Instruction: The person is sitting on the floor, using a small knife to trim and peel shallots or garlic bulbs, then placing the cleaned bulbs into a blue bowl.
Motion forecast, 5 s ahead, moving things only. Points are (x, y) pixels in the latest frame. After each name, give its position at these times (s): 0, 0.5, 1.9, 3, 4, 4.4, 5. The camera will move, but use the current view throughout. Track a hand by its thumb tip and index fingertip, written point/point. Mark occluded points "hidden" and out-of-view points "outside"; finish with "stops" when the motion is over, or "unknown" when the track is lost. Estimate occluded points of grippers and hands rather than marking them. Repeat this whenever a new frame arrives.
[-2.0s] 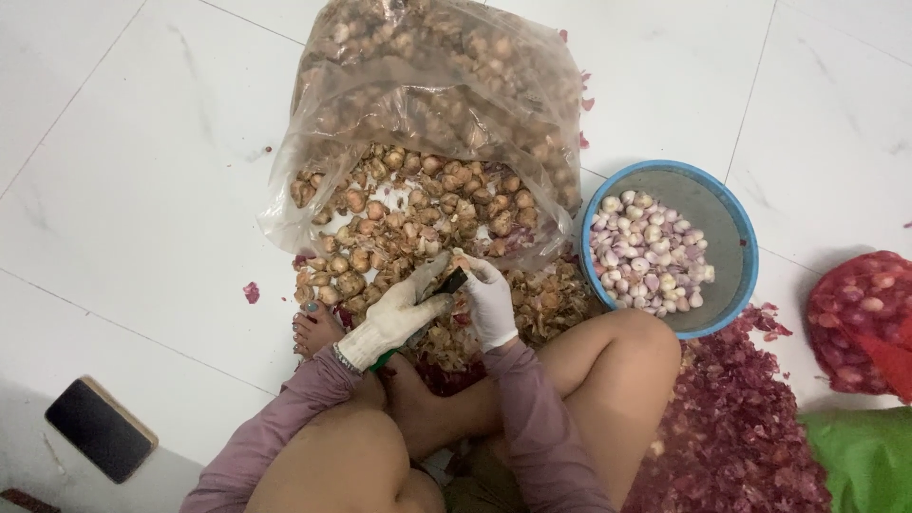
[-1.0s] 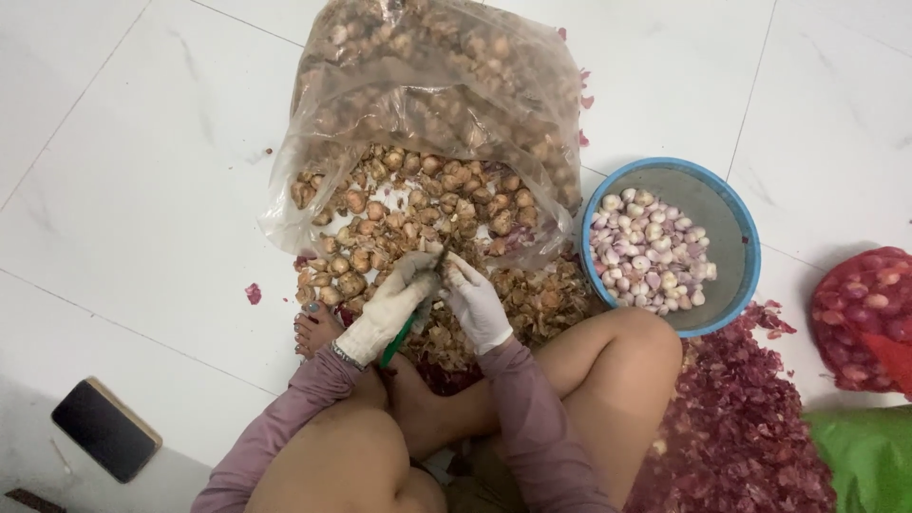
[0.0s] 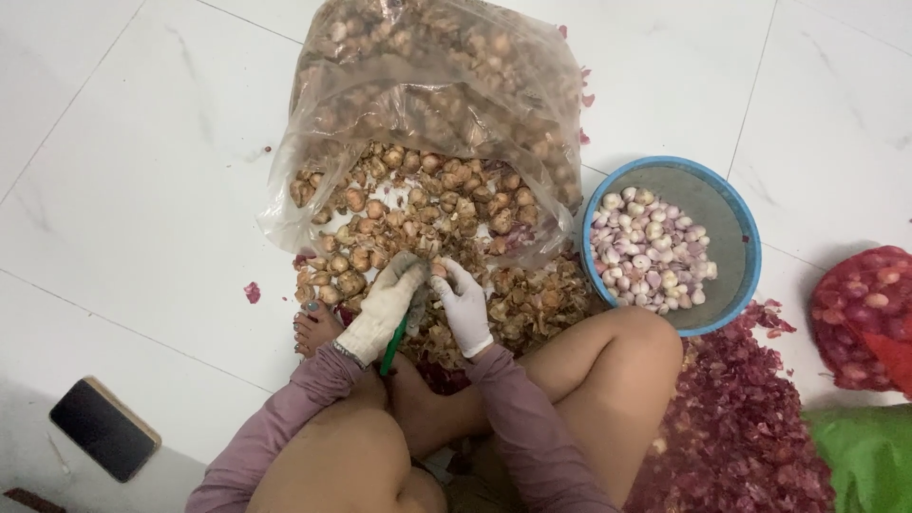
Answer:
left hand: (418, 265)/(423, 267) (429, 269)/(424, 266) (429, 297)/(433, 251) (410, 266)/(414, 250) (426, 282)/(428, 259) (440, 298)/(444, 263) (424, 280)/(426, 253)
right hand: (435, 279)/(439, 261) (436, 282)/(441, 263) (442, 273)/(452, 258) (443, 276)/(441, 260) (451, 262)/(442, 250) (450, 269)/(443, 255) (442, 269)/(437, 253)

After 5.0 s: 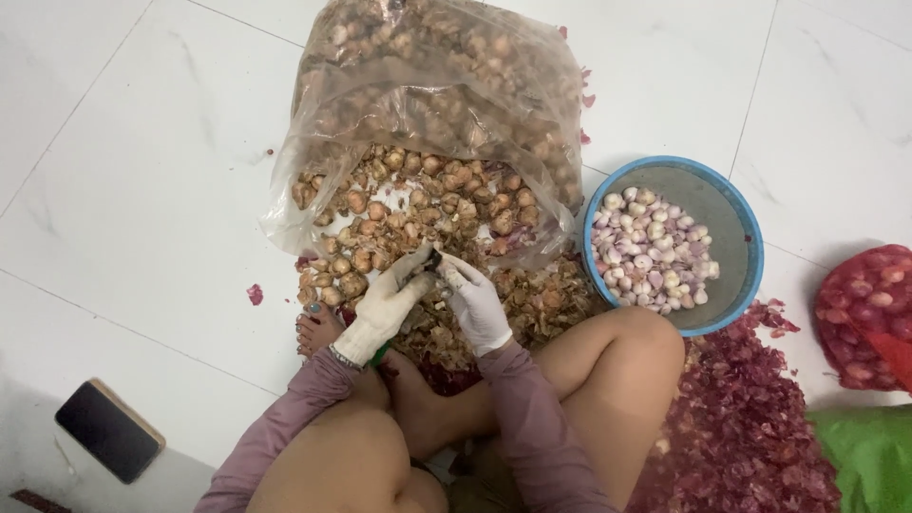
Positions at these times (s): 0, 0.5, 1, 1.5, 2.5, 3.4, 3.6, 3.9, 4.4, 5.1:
left hand: (425, 278)/(427, 251) (426, 272)/(422, 243) (446, 299)/(446, 255) (436, 275)/(436, 245) (440, 309)/(448, 258) (443, 296)/(444, 252) (444, 297)/(439, 263) (429, 279)/(431, 256) (428, 293)/(432, 253) (438, 293)/(433, 255)
right hand: (444, 267)/(439, 251) (444, 266)/(442, 258) (466, 261)/(453, 245) (463, 265)/(460, 247) (462, 260)/(455, 245) (455, 273)/(448, 258) (454, 275)/(445, 260) (453, 273)/(439, 265) (456, 269)/(441, 255) (453, 271)/(445, 259)

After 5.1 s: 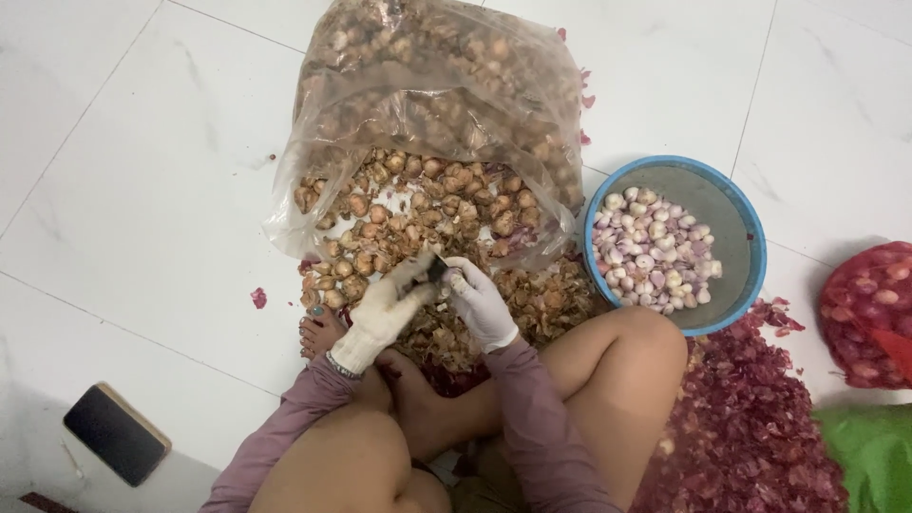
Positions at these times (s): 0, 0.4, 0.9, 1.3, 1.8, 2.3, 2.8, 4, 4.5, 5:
small green-handled knife: (410, 306) (392, 307) (403, 326) (405, 315) (411, 322) (405, 322) (412, 318) (411, 321) (417, 325) (417, 314)
plump shallot: hidden hidden (483, 232) (480, 230) (456, 255) (455, 267) (455, 271) (446, 274) (445, 278) (443, 294)
left hand: (437, 294)/(432, 256) (403, 266)/(397, 242) (442, 303)/(424, 271) (429, 276)/(427, 260) (431, 293)/(432, 252) (425, 286)/(433, 253) (428, 295)/(434, 258) (432, 281)/(438, 259) (447, 284)/(446, 265) (411, 257)/(422, 272)
right hand: (453, 272)/(444, 260) (460, 278)/(456, 240) (480, 241)/(478, 216) (470, 236)/(480, 216) (464, 261)/(464, 246) (469, 255)/(448, 257) (458, 276)/(443, 280) (435, 276)/(441, 260) (457, 282)/(449, 264) (446, 291)/(449, 291)

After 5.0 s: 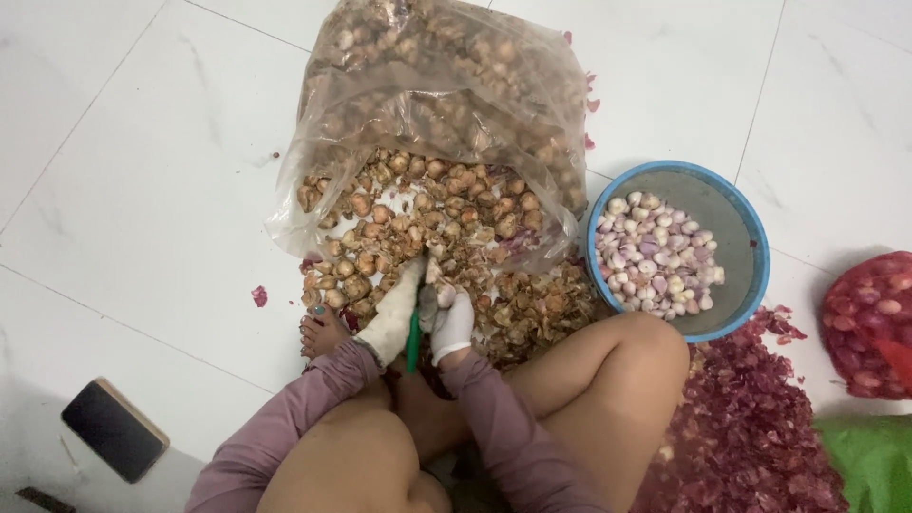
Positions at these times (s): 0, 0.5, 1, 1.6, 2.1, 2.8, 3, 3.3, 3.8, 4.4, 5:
small green-handled knife: (418, 313) (406, 318) (410, 316) (424, 322) (410, 315) (421, 309) (419, 309) (416, 307) (412, 311) (398, 301) (405, 315)
plump shallot: (445, 294) (441, 263) (441, 267) (448, 277) (450, 264) (453, 265) (456, 265) (455, 268) stops
left hand: (413, 256)/(423, 271) (428, 279)/(427, 253) (434, 287)/(430, 254) (453, 291)/(450, 264) (420, 274)/(424, 245) (453, 292)/(440, 253) (452, 285)/(444, 252) (444, 281)/(441, 258) (423, 273)/(432, 267) (413, 264)/(410, 247) (431, 289)/(433, 257)
right hand: (448, 291)/(450, 291) (453, 261)/(449, 251) (449, 268)/(443, 254) (457, 274)/(440, 272) (456, 268)/(452, 247) (456, 265)/(454, 258) (456, 263)/(456, 256) (454, 266)/(451, 260) (450, 270)/(444, 253) (449, 269)/(444, 246) (448, 278)/(440, 254)

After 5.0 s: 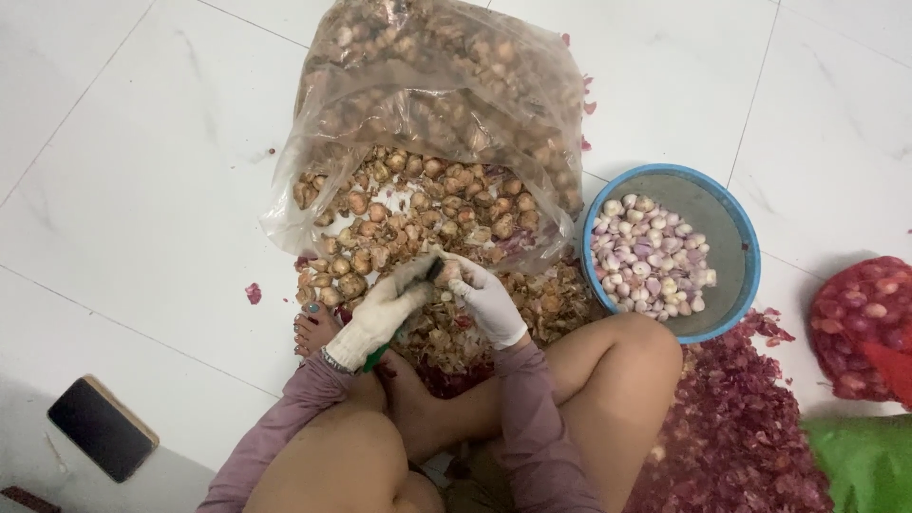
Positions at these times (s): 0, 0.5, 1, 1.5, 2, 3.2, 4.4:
left hand: (431, 288)/(434, 257) (436, 299)/(441, 262) (438, 299)/(440, 266) (422, 284)/(431, 253) (433, 274)/(430, 251) (413, 268)/(421, 278) (435, 281)/(429, 250)
right hand: (448, 277)/(440, 254) (448, 278)/(445, 274) (445, 270)/(442, 265) (450, 271)/(443, 261) (443, 273)/(440, 261) (441, 277)/(434, 261) (449, 273)/(449, 257)

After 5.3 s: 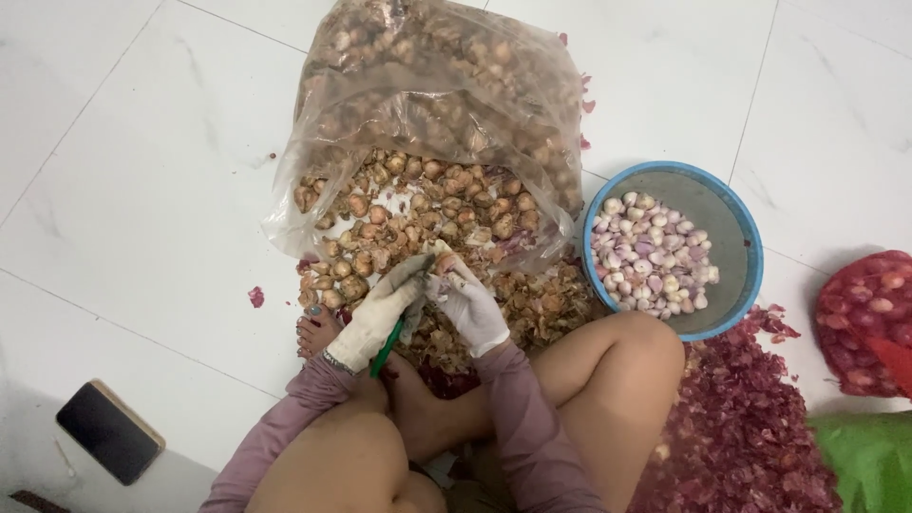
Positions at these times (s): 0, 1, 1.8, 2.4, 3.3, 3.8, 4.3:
left hand: (419, 283)/(428, 258) (407, 266)/(407, 254) (408, 277)/(417, 253) (401, 271)/(402, 242) (430, 296)/(433, 258) (440, 296)/(440, 258) (423, 282)/(431, 263)
right hand: (450, 273)/(445, 259) (444, 286)/(424, 247) (447, 273)/(441, 263) (447, 280)/(439, 265) (452, 279)/(447, 244) (445, 272)/(450, 253) (453, 266)/(443, 248)

